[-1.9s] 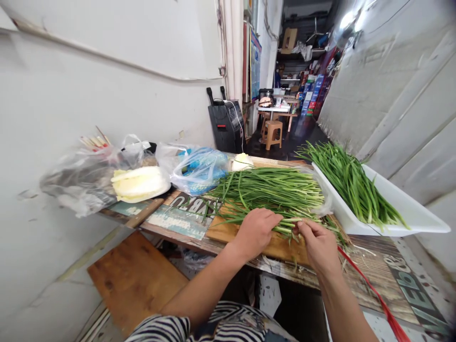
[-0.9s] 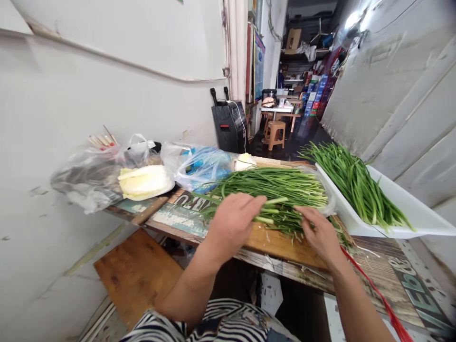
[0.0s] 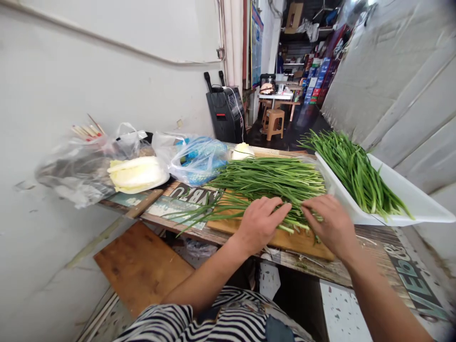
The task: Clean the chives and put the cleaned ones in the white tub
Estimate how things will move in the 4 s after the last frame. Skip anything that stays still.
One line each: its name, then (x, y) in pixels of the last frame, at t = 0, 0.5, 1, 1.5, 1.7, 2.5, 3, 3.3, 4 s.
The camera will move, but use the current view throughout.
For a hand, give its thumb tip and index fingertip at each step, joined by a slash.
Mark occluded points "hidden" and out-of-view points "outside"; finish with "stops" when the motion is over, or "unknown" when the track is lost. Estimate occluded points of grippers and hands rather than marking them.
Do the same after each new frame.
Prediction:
handful of green chives: (286, 219) (282, 217) (284, 224) (283, 225) (274, 219) (287, 213) (294, 221) (290, 215) (290, 222)
left hand: (276, 216)/(287, 205) (280, 214)/(282, 212) (282, 220)/(282, 217) (283, 221)/(282, 218) (269, 214)/(279, 209) (280, 206)/(289, 198) (286, 216)/(298, 210) (280, 213)/(295, 207) (280, 215)/(294, 212)
right hand: (304, 207)/(300, 206) (329, 210)/(324, 215) (298, 216)/(308, 232) (288, 213)/(285, 215) (302, 202)/(306, 209) (311, 208)/(307, 207) (307, 219)/(304, 217) (311, 219)/(307, 217) (309, 205)/(311, 213)

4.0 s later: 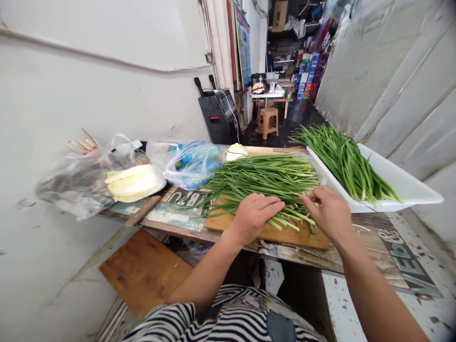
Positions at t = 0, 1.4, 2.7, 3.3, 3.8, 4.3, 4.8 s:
handful of green chives: (281, 215) (274, 206) (275, 213) (275, 212) (273, 213) (269, 206) (258, 190)
left hand: (271, 210)/(284, 205) (267, 204)/(275, 202) (269, 206)/(276, 205) (265, 208)/(275, 206) (268, 209)/(274, 207) (259, 207)/(272, 201) (253, 191)/(259, 186)
right hand: (299, 198)/(303, 205) (294, 202)/(299, 181) (290, 204)/(287, 213) (291, 208)/(286, 203) (296, 204)/(292, 204) (313, 194)/(309, 193) (298, 194)/(297, 197)

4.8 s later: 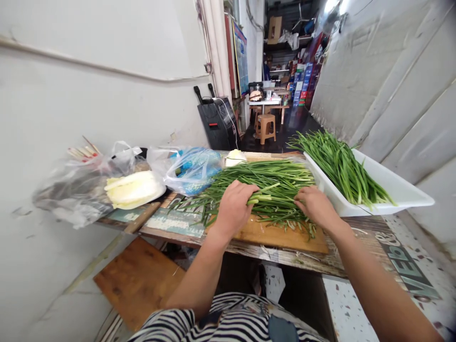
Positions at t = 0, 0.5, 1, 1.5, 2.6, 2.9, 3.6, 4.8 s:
handful of green chives: (258, 196) (273, 204) (272, 202) (270, 205) (281, 217) (272, 215) (261, 203) (279, 210)
left hand: (253, 196)/(259, 192) (262, 208)/(274, 199) (273, 206)/(274, 210) (266, 209)/(269, 209) (274, 213)/(282, 207) (271, 210)/(275, 207) (249, 204)/(261, 194) (268, 214)/(279, 205)
right hand: (296, 199)/(296, 202) (290, 202)/(290, 207) (285, 203)/(281, 206) (300, 196)/(299, 199) (287, 211)/(283, 211) (312, 202)/(310, 206) (314, 207)/(309, 206) (294, 207)/(290, 206)

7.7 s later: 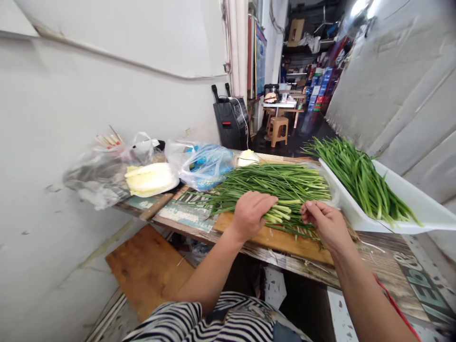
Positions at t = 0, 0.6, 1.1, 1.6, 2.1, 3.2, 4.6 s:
handful of green chives: (275, 211) (281, 236) (269, 217) (291, 219) (299, 222) (289, 213) (292, 220)
left hand: (269, 208)/(277, 201) (280, 224)/(286, 219) (263, 210)/(273, 207) (281, 214)/(292, 209) (288, 220)/(300, 216) (276, 213)/(290, 206) (283, 222)/(295, 216)
right hand: (305, 203)/(302, 212) (272, 186)/(272, 196) (287, 204)/(283, 211) (321, 212)/(319, 212) (315, 223)/(307, 221) (323, 211)/(322, 210) (315, 209)/(311, 208)

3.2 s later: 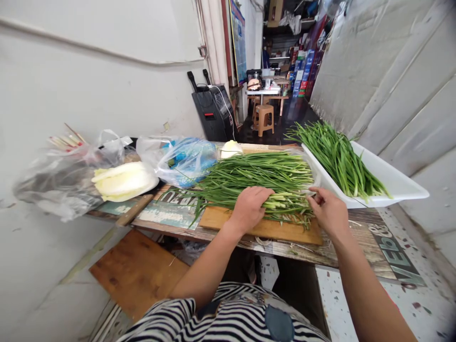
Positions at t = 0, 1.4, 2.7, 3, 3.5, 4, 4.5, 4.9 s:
handful of green chives: (272, 200) (276, 207) (271, 210) (267, 199) (262, 193) (271, 197) (267, 196) (270, 199)
left hand: (260, 202)/(273, 194) (268, 210)/(279, 203) (264, 210)/(275, 208) (261, 201)/(272, 196) (260, 194)/(268, 189) (270, 199)/(277, 197) (264, 197)/(270, 196) (265, 200)/(272, 198)
right hand: (305, 195)/(306, 194) (297, 194)/(294, 193) (302, 197)/(300, 203) (306, 193)/(303, 195) (299, 192)/(297, 194) (287, 201)/(287, 200) (297, 199)/(295, 202) (283, 202)/(280, 203)

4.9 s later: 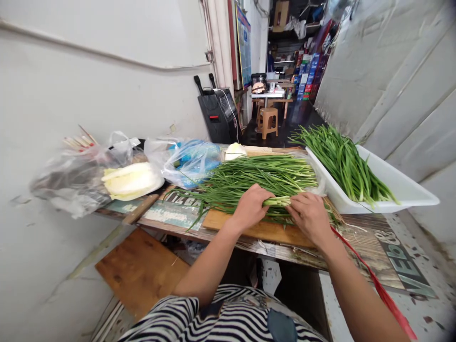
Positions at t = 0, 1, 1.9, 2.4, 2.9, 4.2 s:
handful of green chives: (274, 201) (276, 202) (277, 211) (277, 212) (278, 214) (276, 217)
left hand: (269, 202)/(276, 201) (271, 205)/(279, 198) (264, 212)/(278, 202) (265, 211)/(275, 209) (267, 213)/(275, 211) (269, 212)/(279, 210)
right hand: (286, 205)/(284, 206) (289, 199)/(288, 211) (295, 204)/(291, 190) (291, 215)/(284, 211) (292, 212)/(289, 213) (300, 208)/(295, 214)

